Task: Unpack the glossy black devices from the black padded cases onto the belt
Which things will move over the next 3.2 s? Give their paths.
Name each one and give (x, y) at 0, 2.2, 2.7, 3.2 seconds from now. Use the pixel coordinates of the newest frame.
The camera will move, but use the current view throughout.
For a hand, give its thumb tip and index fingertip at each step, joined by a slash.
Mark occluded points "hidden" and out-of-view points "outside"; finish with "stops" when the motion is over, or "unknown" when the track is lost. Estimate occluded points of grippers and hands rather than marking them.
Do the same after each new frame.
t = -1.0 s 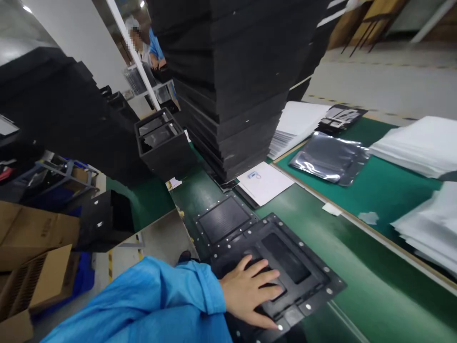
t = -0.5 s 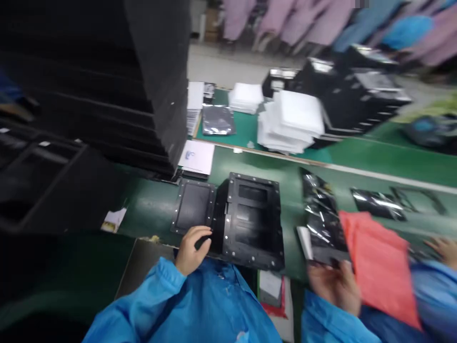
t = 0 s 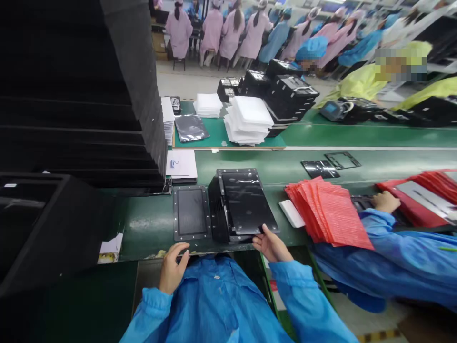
glossy black device panel: (246, 200) hidden (233, 178) (243, 203)
black studded case lid: (191, 212) (191, 212) (196, 209) (223, 205)

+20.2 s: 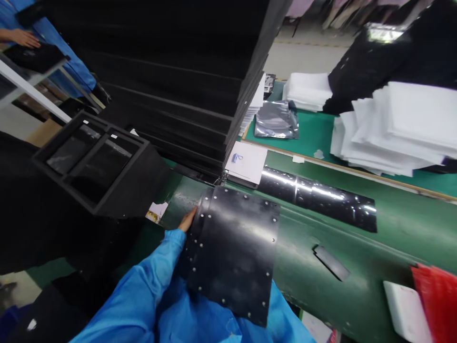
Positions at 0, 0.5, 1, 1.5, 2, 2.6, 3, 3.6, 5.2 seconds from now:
stack of black studded cases: (232, 252) (202, 225) (172, 197) stops
black studded case lid: hidden hidden hidden (279, 242) (276, 236) (286, 243) (286, 239) (243, 216) (243, 218)
small flat gray pry tool: (331, 262) (331, 262) (331, 262) (331, 262) (331, 262) (320, 265) (317, 257) (343, 276) (343, 276)

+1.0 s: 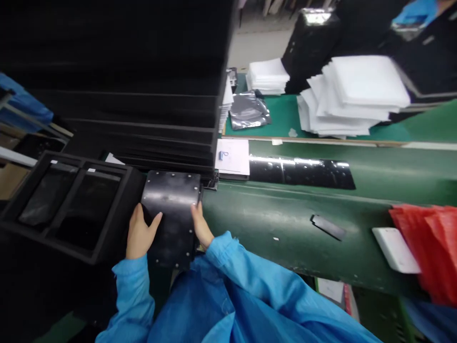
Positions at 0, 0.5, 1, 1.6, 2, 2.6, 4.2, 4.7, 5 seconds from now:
black studded case lid: hidden (281, 227) (277, 223) (286, 224) (285, 221) (243, 212) stops
glossy black device panel: hidden hidden hidden hidden hidden (286, 223) hidden (292, 231) (286, 225)
small flat gray pry tool: (328, 227) (328, 227) (328, 227) (319, 235) (314, 229) (340, 239) stops
left hand: (154, 212)/(140, 203) (264, 217)/(260, 219) (292, 236)/(285, 215) (303, 243)/(280, 217) (312, 255)/(292, 224) (251, 221)/(233, 210) (98, 213)/(91, 214) (151, 238)/(141, 223) (253, 255)/(251, 250)
right hand: (187, 206)/(192, 198) (298, 229)/(293, 217) (288, 269)/(278, 266) (322, 241)/(313, 229) (319, 240)/(310, 230) (297, 252)/(295, 235) unknown

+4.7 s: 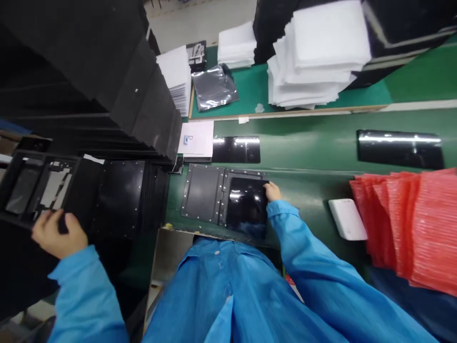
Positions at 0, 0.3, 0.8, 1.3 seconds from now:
glossy black device panel: (247, 205) (244, 200) (243, 195) (245, 202)
left hand: (84, 209)/(77, 198) (189, 223)/(191, 220) (226, 218)/(220, 199) (231, 171)/(227, 163)
right hand: (261, 180)/(257, 182) (257, 180)/(258, 175) (253, 225)/(260, 229) (259, 175)/(267, 186)

